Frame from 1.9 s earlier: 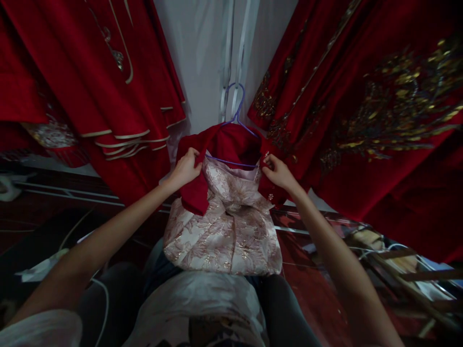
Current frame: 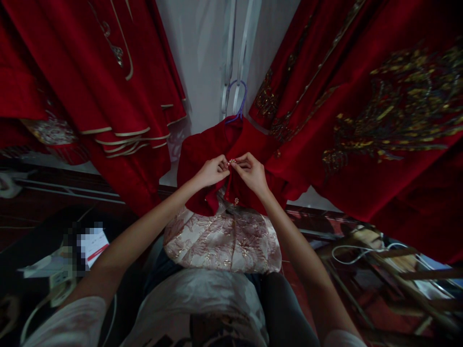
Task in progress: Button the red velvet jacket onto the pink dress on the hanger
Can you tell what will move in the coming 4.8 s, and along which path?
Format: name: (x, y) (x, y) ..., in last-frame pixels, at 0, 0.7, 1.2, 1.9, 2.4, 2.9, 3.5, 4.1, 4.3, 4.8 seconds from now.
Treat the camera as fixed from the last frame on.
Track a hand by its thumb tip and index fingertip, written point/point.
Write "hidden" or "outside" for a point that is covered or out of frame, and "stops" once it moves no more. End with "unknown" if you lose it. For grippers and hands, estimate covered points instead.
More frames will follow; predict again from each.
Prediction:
red velvet jacket: (230, 162) (231, 162) (231, 162) (230, 159) (231, 159) (223, 160) (218, 161) (223, 162) stops
left hand: (228, 172)/(228, 169) (232, 168)/(230, 169) (231, 170)/(229, 170) (230, 171)/(228, 172) (228, 162)/(231, 164) (233, 178)/(239, 179) (197, 172)/(193, 169) (200, 174)/(201, 171) stops
right hand: (233, 164)/(237, 163) (236, 164)/(237, 164) (234, 166)/(238, 163) (232, 167)/(234, 160) (234, 182)/(242, 163) (228, 183)/(232, 177) (202, 190)/(211, 180) (202, 172)/(205, 171) (202, 172)/(203, 172) (205, 168)/(202, 167)

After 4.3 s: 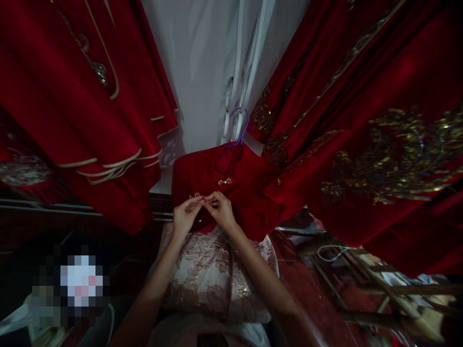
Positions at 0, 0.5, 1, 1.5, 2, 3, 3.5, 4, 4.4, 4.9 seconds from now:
left hand: (203, 202)/(202, 197) (201, 199)/(200, 196) (203, 229)/(201, 225) (206, 228)/(205, 222) (205, 228)/(203, 225) (204, 229)/(204, 225) (205, 229)/(205, 225) (205, 229)/(204, 227) (203, 204)/(204, 200) (206, 202)/(207, 197)
right hand: (204, 202)/(205, 200) (207, 196)/(203, 194) (227, 217)/(222, 215) (226, 224)/(225, 218) (220, 226)/(222, 224) (211, 225)/(209, 223) (217, 223)/(214, 221) (212, 228)/(212, 225) (215, 225)/(218, 232) (216, 224)/(219, 231)

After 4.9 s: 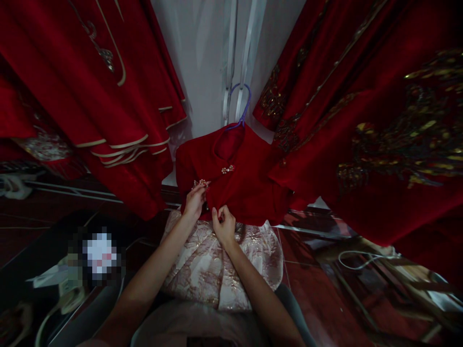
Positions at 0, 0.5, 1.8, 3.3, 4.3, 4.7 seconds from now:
red velvet jacket: (230, 176) (233, 178) (222, 181) (227, 157) (183, 187) (183, 187)
pink brocade dress: (221, 260) (221, 260) (221, 260) (221, 260) (210, 245) (212, 246)
left hand: (207, 188)/(208, 184) (229, 171)/(230, 165) (227, 169)/(229, 168) (198, 168)/(198, 170) (184, 158)/(181, 154) (182, 178)/(182, 181)
right hand: (215, 210)/(218, 218) (216, 211)/(219, 219) (239, 195)/(242, 205) (241, 166)/(262, 158) (292, 158)/(289, 159) (295, 180)/(294, 184)

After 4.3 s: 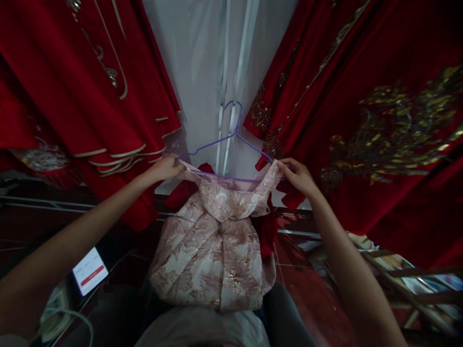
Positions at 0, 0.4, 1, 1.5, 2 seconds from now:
pink brocade dress: (216, 239) (215, 243) (220, 244) (218, 247) (215, 252)
left hand: (183, 166)/(179, 162) (181, 184)/(181, 187) (225, 189)/(225, 188) (219, 196)/(221, 193) (225, 199)/(224, 198)
right hand: (280, 163)/(278, 165) (284, 183)/(283, 186) (297, 188)/(295, 189) (306, 188)/(304, 188) (264, 161)/(264, 159)

